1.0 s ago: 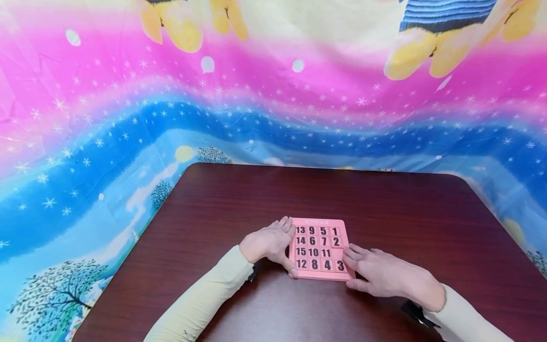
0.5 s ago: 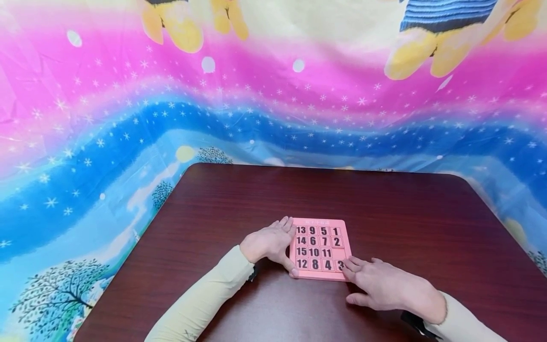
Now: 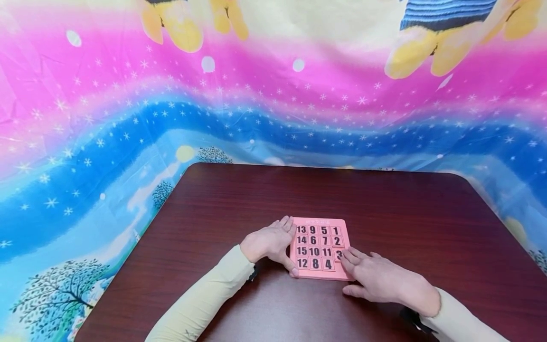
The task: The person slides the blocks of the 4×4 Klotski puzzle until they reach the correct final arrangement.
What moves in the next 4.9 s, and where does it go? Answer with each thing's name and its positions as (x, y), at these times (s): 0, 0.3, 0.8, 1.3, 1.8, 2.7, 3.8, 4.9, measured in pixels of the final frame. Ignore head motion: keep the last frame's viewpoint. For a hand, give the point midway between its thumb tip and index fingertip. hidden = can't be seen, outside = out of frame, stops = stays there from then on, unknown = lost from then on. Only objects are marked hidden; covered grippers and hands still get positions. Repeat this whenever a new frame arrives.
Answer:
right hand: (345, 278) (345, 273) (337, 285) (335, 284) (335, 286) (339, 278) (323, 284) (315, 284)

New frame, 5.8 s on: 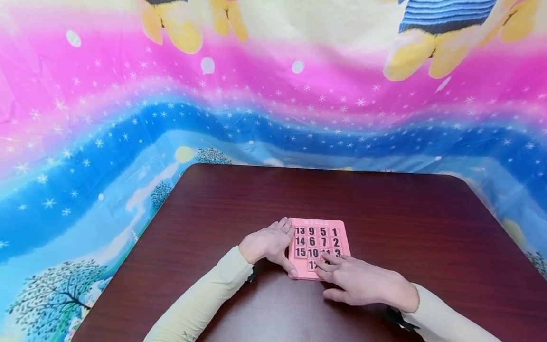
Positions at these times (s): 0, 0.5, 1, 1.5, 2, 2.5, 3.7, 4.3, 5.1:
pink number 15 tile: (301, 252) (301, 252) (300, 253) (300, 263) stops
pink number 14 tile: (301, 241) (301, 241) (301, 241) (301, 241) (301, 241) (300, 242) (301, 253) stops
right hand: (321, 284) (313, 273) (308, 272) (308, 284) (307, 275) (306, 257) (304, 256) (303, 246) (303, 248)

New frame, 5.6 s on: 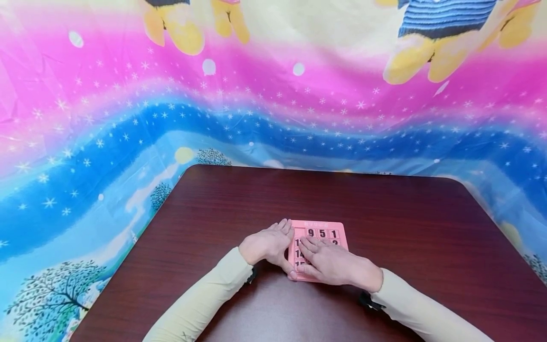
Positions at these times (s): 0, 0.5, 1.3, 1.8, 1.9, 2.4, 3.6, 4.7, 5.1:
pink number 9 tile: (311, 233) (311, 232) (306, 232) (300, 231) stops
pink number 5 tile: (322, 233) hidden hidden hidden hidden (322, 233) (311, 233) stops
right hand: (302, 257) (313, 248) (308, 248) (303, 247) (305, 248) (325, 248) (314, 247) (335, 246) (326, 247)

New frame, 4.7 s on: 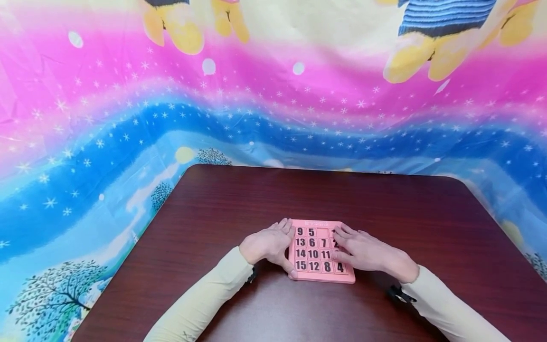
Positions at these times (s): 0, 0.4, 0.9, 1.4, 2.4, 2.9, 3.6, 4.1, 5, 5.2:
pink number 1 tile: (335, 234) (327, 233) stops
pink number 2 tile: (336, 244) (336, 244) (336, 244) (336, 243) (334, 233) stops
pink number 3 tile: hidden hidden (338, 254) (338, 254) (338, 254) (338, 255) (336, 243) stops
pink number 4 tile: (340, 268) (340, 268) (340, 268) (340, 268) (340, 268) (340, 268) (340, 268) (340, 268) (338, 256) (338, 256)
right hand: (336, 245) (326, 246) (332, 250) (336, 257) (339, 258) (341, 270) (340, 259) (344, 276) (338, 273) (333, 270)

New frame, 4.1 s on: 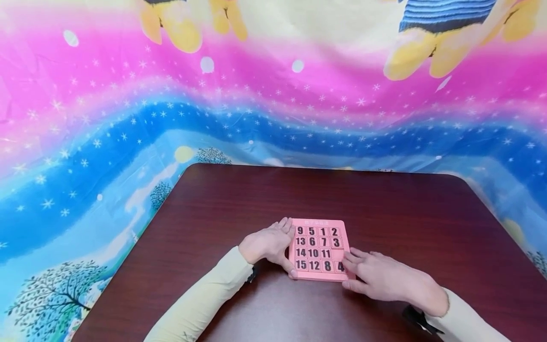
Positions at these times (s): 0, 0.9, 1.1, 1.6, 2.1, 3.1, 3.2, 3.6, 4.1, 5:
pink number 4 tile: (340, 267) (339, 256) stops
pink number 8 tile: (327, 266) (327, 266) (327, 266) (327, 266) hidden hidden hidden (340, 264) (340, 264) hidden
right hand: (345, 275) (339, 272) (334, 269) (327, 288) (335, 289) (317, 291) (315, 293) (315, 294) (323, 293) (312, 286)

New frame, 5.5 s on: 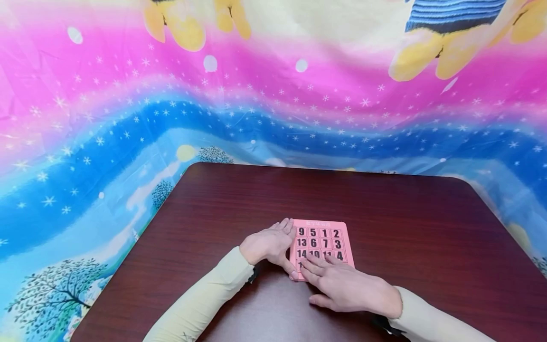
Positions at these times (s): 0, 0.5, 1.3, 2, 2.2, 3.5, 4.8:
pink number 15 tile: (303, 266) (315, 267) hidden hidden hidden hidden hidden
pink number 14 tile: (302, 254) (302, 254) (301, 254) (302, 256) (302, 256) (302, 266) (302, 266)
pink number 13 tile: (302, 242) (302, 242) (302, 242) (302, 242) (302, 242) (301, 243) (302, 254)
right hand: (307, 285) (321, 286) (308, 270) (308, 275) (308, 272) (308, 257) (308, 258)

